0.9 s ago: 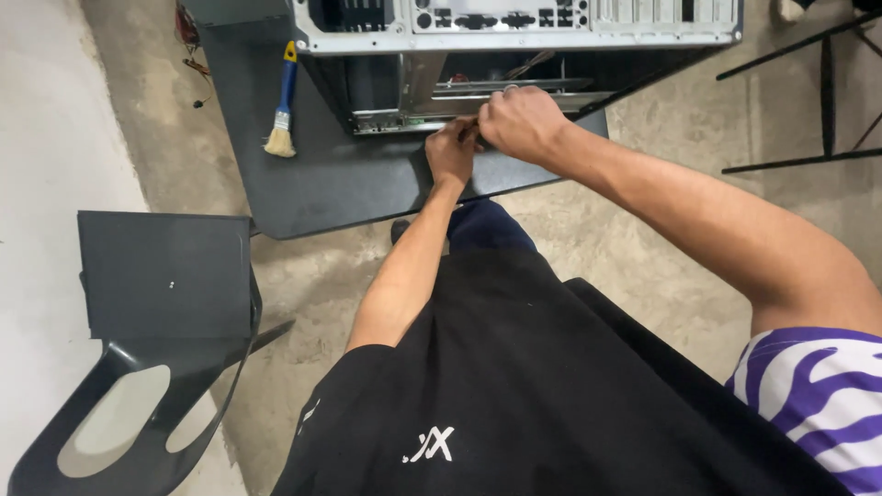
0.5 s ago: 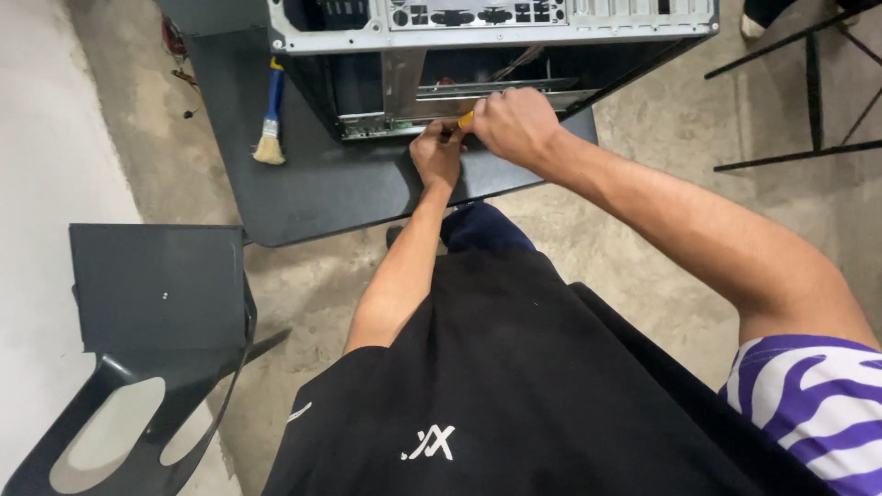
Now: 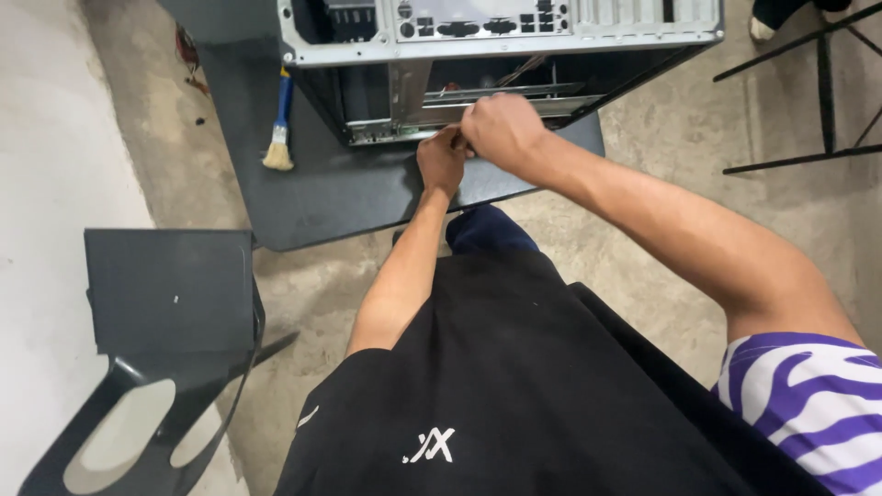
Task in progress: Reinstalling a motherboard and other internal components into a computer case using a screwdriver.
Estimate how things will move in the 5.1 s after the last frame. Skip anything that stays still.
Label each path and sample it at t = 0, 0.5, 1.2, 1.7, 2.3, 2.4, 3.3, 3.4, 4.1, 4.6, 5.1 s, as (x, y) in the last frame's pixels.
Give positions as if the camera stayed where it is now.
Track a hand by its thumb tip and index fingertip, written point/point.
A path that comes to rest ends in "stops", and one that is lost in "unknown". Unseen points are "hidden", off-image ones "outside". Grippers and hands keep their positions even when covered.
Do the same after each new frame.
yellow-handled screwdriver: hidden hidden hidden hidden hidden hidden hidden hidden hidden (447, 123) (423, 142)
left hand: (464, 134)/(468, 131) (458, 141)/(458, 138) (458, 139)/(452, 139) (454, 137)/(447, 137) (459, 144)/(453, 143) (462, 140)/(455, 137) (462, 136)/(452, 138) (462, 138)/(454, 141) (459, 140)/(467, 132) (459, 134)/(457, 136) (444, 143)/(446, 141)
right hand: (475, 134)/(484, 127) (474, 124)/(476, 123) (472, 125)/(472, 125) (463, 132)/(471, 120) (471, 126)/(478, 124) (478, 123)/(484, 123) (464, 130)/(479, 121) (462, 128)/(475, 119) (475, 134)/(470, 115) (469, 107)/(492, 107) (468, 155)/(464, 144)

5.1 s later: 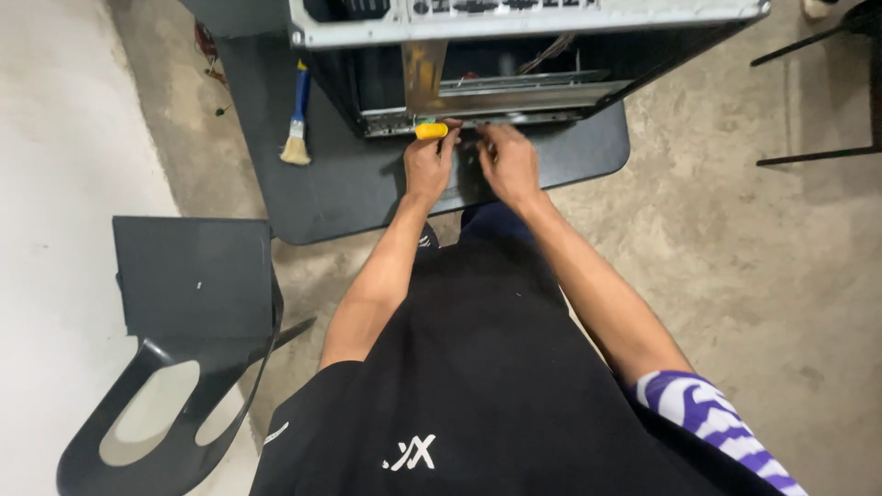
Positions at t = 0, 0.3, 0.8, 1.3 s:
yellow-handled screwdriver: (434, 131) (440, 163) (438, 147) (432, 139)
right hand: (480, 144)/(476, 133) (481, 134)/(472, 128) (469, 135)/(470, 133) (525, 151)/(527, 149)

